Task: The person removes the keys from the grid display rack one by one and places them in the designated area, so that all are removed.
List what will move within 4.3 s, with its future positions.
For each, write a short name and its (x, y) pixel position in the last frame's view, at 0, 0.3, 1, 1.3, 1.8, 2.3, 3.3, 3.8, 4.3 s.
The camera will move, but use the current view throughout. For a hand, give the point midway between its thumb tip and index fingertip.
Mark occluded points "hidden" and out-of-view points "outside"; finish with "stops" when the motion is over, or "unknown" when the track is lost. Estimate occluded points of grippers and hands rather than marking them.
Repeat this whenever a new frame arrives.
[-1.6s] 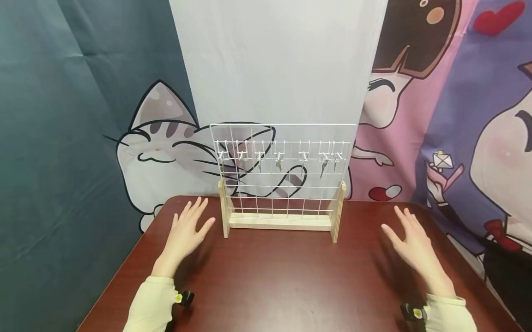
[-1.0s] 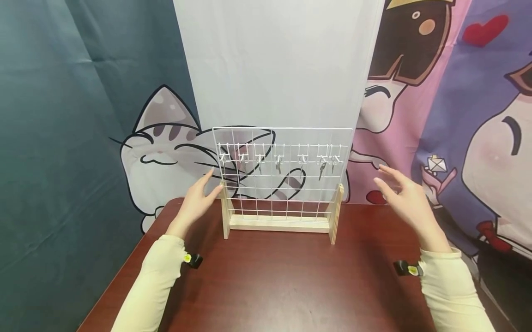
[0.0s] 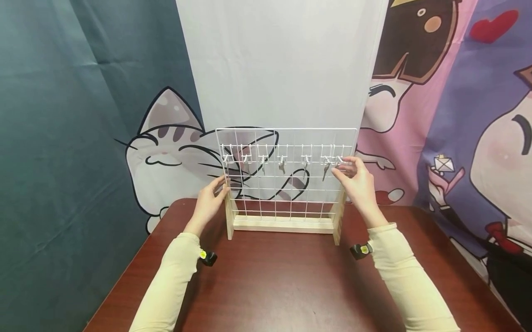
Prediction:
silver key: (338, 167) (338, 167) (342, 172) (347, 172) (353, 169) (383, 175) (367, 239) (357, 255) (356, 259)
right hand: (338, 165) (340, 165) (342, 169) (347, 169) (353, 167) (382, 175) (366, 235) (357, 255) (356, 260)

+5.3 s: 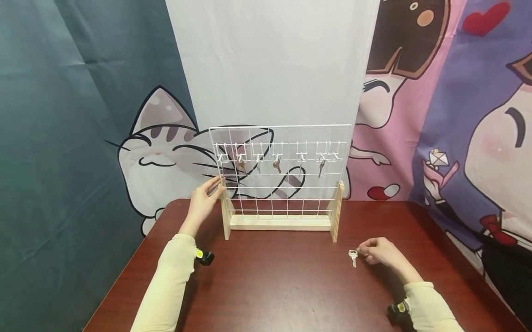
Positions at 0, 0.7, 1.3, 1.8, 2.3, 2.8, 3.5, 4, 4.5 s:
silver key: (321, 167) (321, 167) (321, 167) (321, 167) (321, 169) (324, 169) (332, 208) (336, 238) (337, 253)
right hand: (360, 252) (366, 202) (328, 178) (319, 168) (323, 168) (327, 167) (335, 208) (339, 238) (338, 251)

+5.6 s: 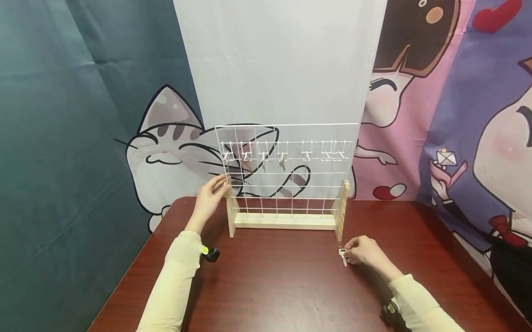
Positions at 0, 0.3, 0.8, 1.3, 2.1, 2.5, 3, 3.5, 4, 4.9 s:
silver key: (307, 164) (307, 164) (307, 164) (307, 164) (307, 164) (304, 165) (304, 167) (307, 170) (308, 170) (318, 212)
right hand: (345, 256) (346, 256) (350, 251) (356, 209) (313, 168) (302, 165) (302, 164) (306, 163) (308, 166) (318, 211)

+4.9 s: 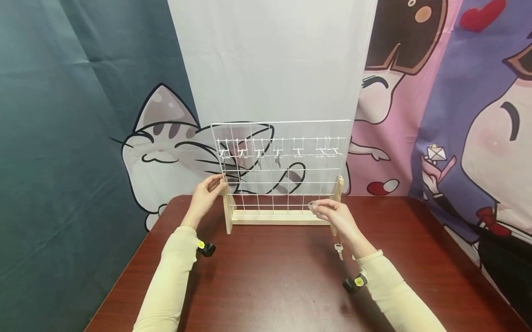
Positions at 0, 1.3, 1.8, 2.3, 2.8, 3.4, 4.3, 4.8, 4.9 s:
silver key: (313, 207) (324, 249) stops
right hand: (313, 206) (325, 249) (325, 251) (325, 250) (323, 231) (295, 197) (275, 163) stops

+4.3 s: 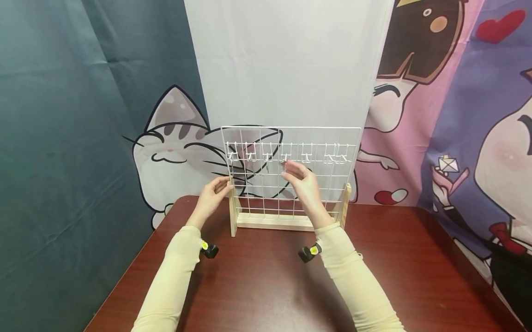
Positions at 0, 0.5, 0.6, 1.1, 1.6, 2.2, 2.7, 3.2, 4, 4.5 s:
silver key: (284, 167) (282, 169) (282, 169) (283, 171) (285, 176) (298, 199) (306, 220) (312, 238) (313, 253) (314, 256)
right hand: (283, 168) (282, 165) (282, 166) (284, 166) (285, 169) (296, 194) (304, 215) (309, 233) (311, 248) (312, 253)

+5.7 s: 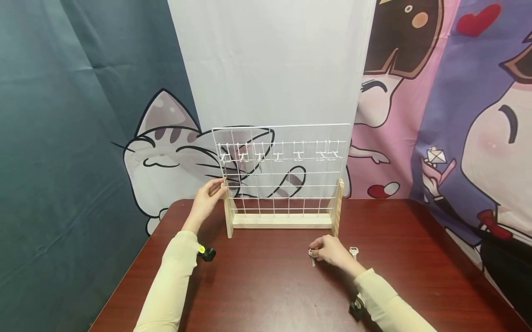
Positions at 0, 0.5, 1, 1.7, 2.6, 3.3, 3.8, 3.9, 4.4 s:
silver key: (260, 166) (260, 166) (260, 166) (260, 166) (259, 168) (259, 172) (259, 174) (259, 174) (269, 188)
right hand: (310, 254) (312, 234) (301, 199) (265, 169) (259, 163) (259, 165) (259, 167) (260, 168) (268, 179)

